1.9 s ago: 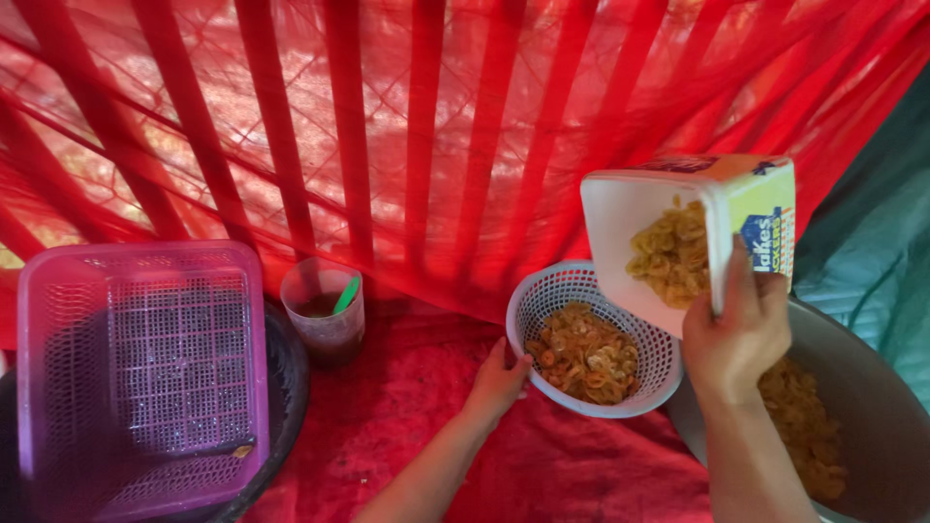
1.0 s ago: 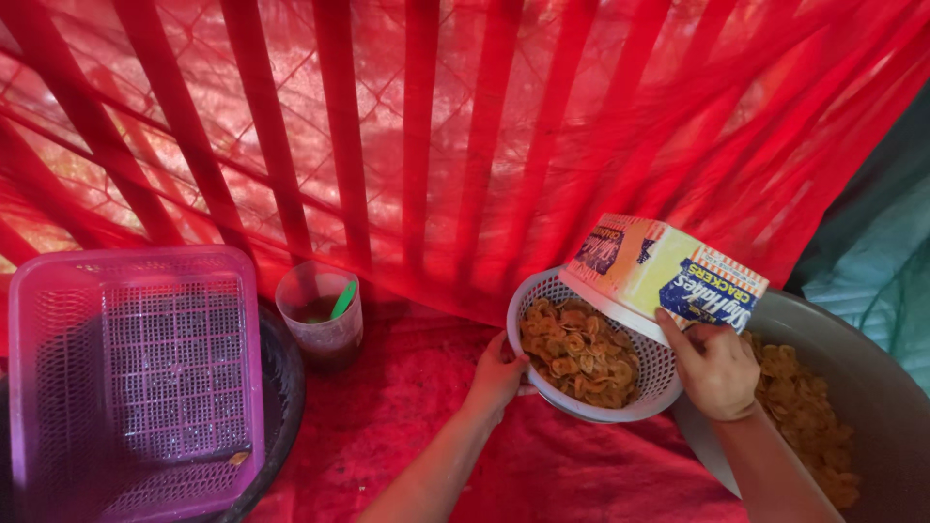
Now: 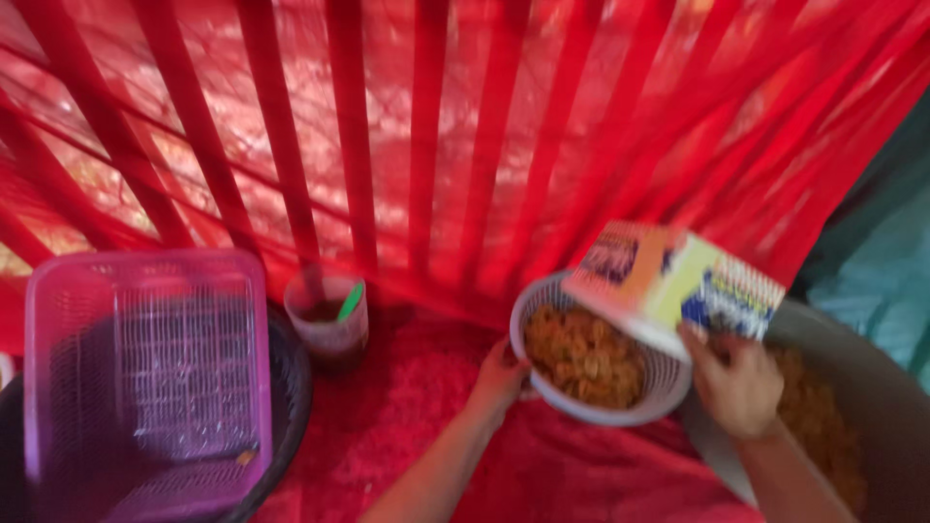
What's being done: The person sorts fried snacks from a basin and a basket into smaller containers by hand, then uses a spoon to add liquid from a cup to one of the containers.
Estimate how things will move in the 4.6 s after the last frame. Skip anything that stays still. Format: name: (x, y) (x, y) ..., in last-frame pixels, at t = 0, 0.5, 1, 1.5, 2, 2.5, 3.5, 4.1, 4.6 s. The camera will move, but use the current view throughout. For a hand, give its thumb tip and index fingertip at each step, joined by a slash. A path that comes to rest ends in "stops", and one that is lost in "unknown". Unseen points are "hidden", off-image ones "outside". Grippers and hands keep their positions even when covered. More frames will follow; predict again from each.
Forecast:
white square cracker tub: (673, 288) (672, 282) (473, 351) (448, 352) stops
handful of yellow snack slices: hidden hidden hidden hidden hidden hidden (720, 360) (786, 370) (562, 281)
left hand: (529, 362)/(523, 336) (521, 364)/(505, 340) (405, 362)/(394, 334) (380, 367)/(371, 345) (373, 375)/(363, 351) (377, 376)/(365, 351) (377, 373)/(366, 348) (382, 370)/(371, 346) (389, 362)/(379, 342)
right hand: (704, 355)/(682, 329) (727, 344)/(736, 302) (534, 356)/(540, 320) (798, 369)/(811, 359) (742, 367)/(755, 373) (697, 382)/(714, 344) (703, 376)/(711, 351) (773, 356)/(766, 349) (553, 292)/(545, 261)

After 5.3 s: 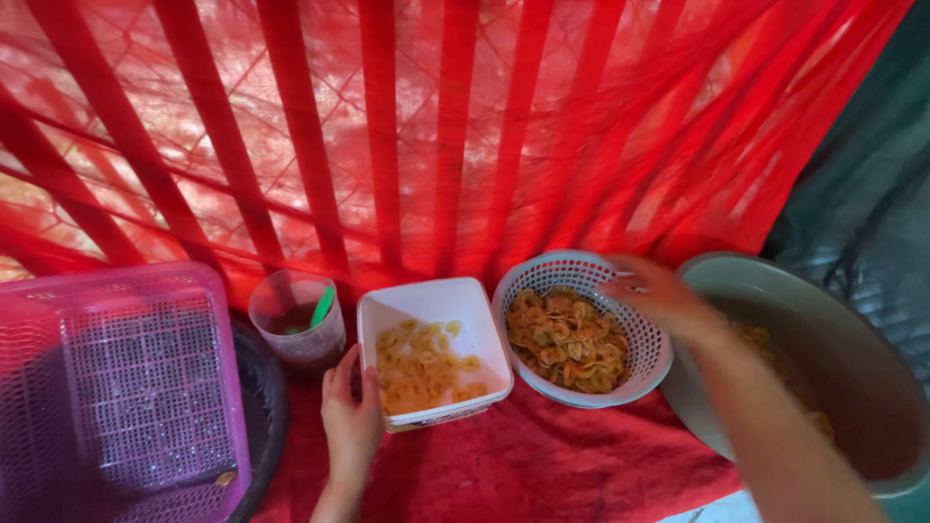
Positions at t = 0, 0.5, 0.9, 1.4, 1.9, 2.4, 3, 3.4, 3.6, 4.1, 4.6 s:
handful of yellow snack slices: hidden hidden hidden (700, 371) (754, 359) (772, 332) (460, 310) hidden hidden hidden hidden
right hand: (605, 291)/(608, 264) (703, 381)/(698, 377) (673, 385)/(680, 347) (677, 383)/(681, 346) (742, 352)/(746, 331) (758, 326)/(764, 308) (452, 334)/(441, 287) (591, 267)/(590, 247) (701, 296)/(709, 290) (677, 352)/(673, 347) (686, 356)/(678, 349)

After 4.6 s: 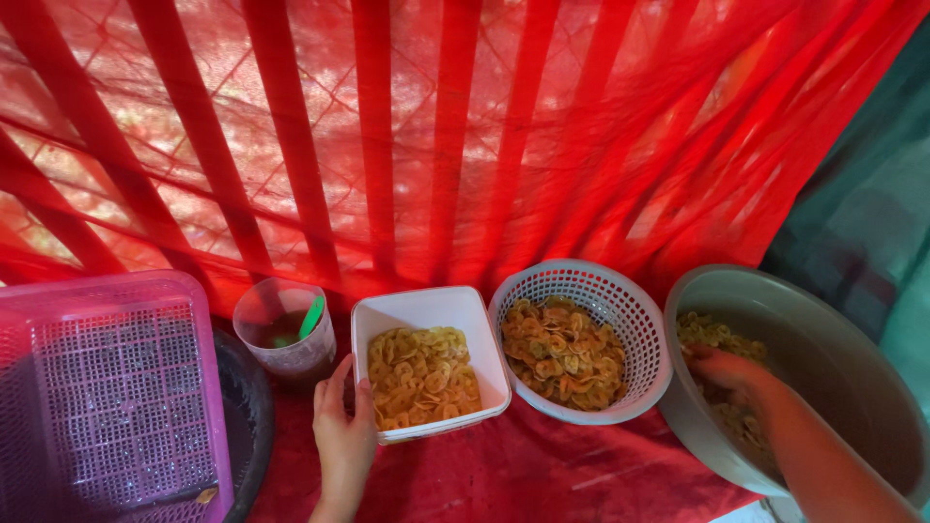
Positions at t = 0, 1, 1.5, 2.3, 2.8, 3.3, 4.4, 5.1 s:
green plastic measuring spoon: (311, 318) (311, 318) (311, 318) (311, 318) (311, 318) (311, 318) (303, 338) (301, 341)
handful of yellow snack slices: hidden hidden (700, 382) (750, 369) (684, 278) hidden hidden hidden
left hand: (362, 382)/(349, 357) (363, 384)/(349, 358) (358, 383)/(345, 358) (362, 384)/(350, 358) (362, 380)/(349, 357) (273, 374)/(251, 343) (267, 331)/(248, 316) (263, 331)/(248, 320)
right hand: (684, 361)/(676, 354) (716, 341)/(709, 328) (681, 402)/(669, 383) (725, 359)/(726, 347) (670, 276)/(663, 269) (438, 332)/(427, 316) (316, 312)/(318, 310) (316, 322)/(304, 321)

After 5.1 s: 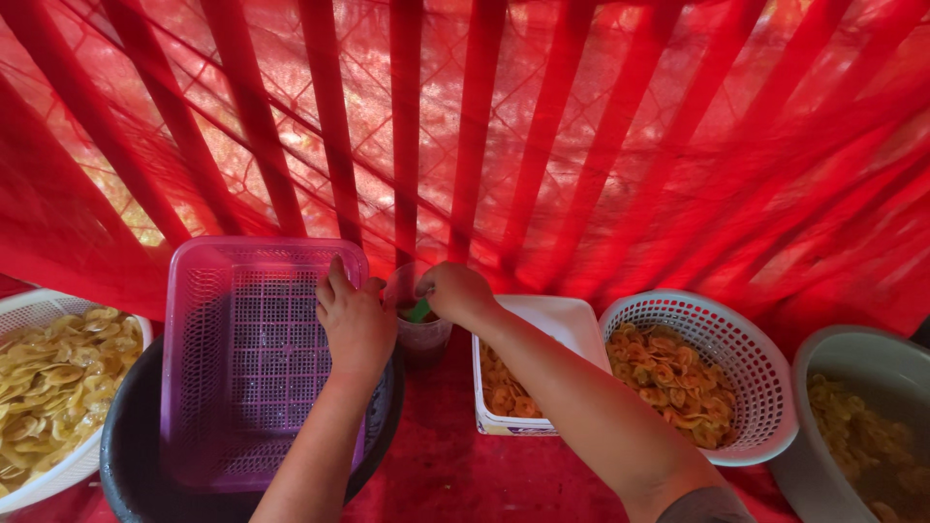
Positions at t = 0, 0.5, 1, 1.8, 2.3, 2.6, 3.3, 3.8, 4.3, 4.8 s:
green plastic measuring spoon: (418, 311) (438, 295) (510, 272) (501, 274) (420, 314) (431, 301) (488, 283) (558, 328) (429, 295) (436, 296)
right hand: (430, 298)/(420, 296) (485, 286)/(477, 280) (570, 279)/(562, 272) (559, 271)/(552, 262) (427, 305)/(418, 306) (459, 282)/(456, 277) (549, 280)/(543, 277) (599, 348)/(589, 333) (450, 290)/(445, 282) (475, 276)/(472, 272)

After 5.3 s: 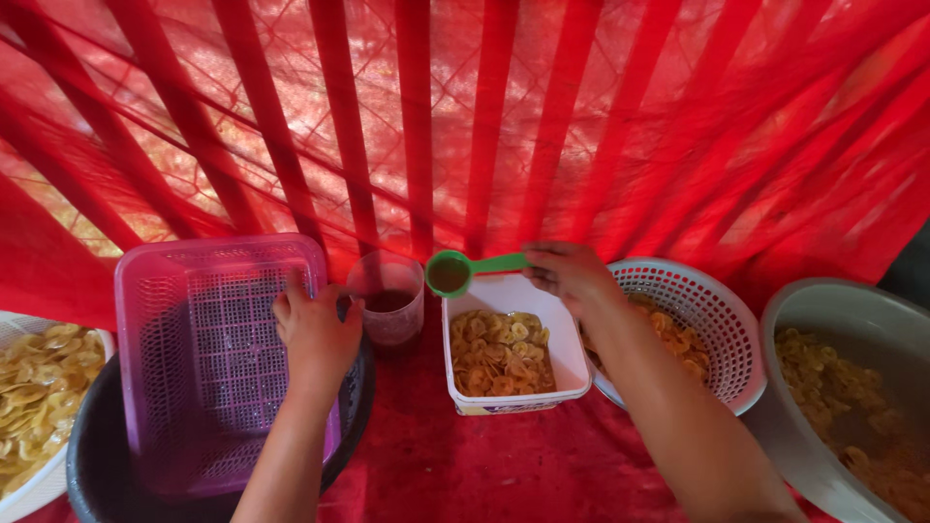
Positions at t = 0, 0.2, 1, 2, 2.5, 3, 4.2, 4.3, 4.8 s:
green plastic measuring spoon: (474, 267) (510, 309) (406, 290) stops
left hand: (359, 306)/(349, 294) (367, 310)/(353, 291) (450, 344)/(440, 334) (442, 346)/(436, 323) (437, 351)/(431, 320) (441, 347)/(433, 318) (435, 358)/(429, 330) (436, 365)/(434, 344) (439, 357)/(434, 332)
right hand: (534, 255)/(527, 251) (549, 303)/(544, 291) (519, 308)/(525, 278) (591, 370)/(589, 316) (588, 370)/(587, 321) (590, 376)/(590, 328) (585, 387)/(589, 343) (580, 380)/(576, 346) (587, 377)/(583, 339)

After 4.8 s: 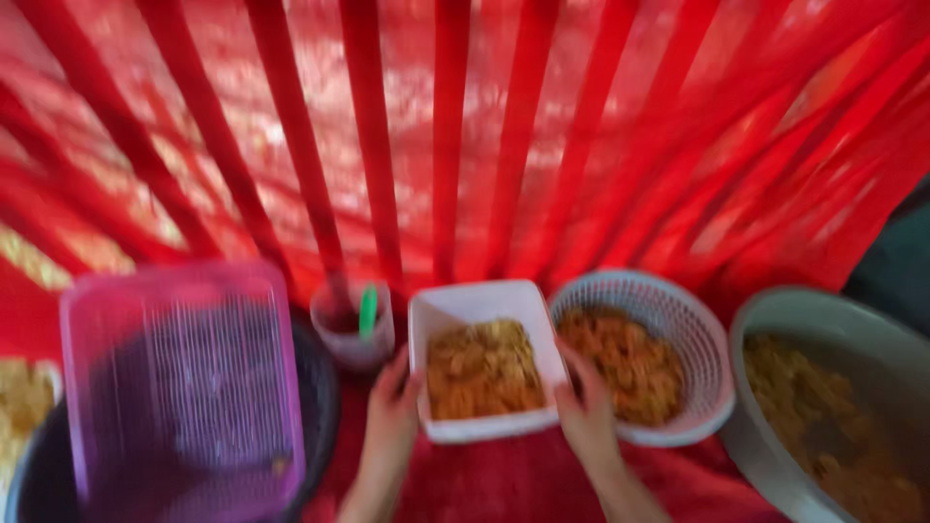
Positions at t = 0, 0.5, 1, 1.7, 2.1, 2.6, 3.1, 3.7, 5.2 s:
left hand: (418, 374)/(412, 349) (413, 376)/(407, 351) (418, 377)/(407, 348) (410, 394)/(403, 370) (410, 375)/(400, 345) (416, 378)/(405, 350) (414, 371)/(408, 349) (414, 373)/(405, 346) (419, 371)/(415, 346)

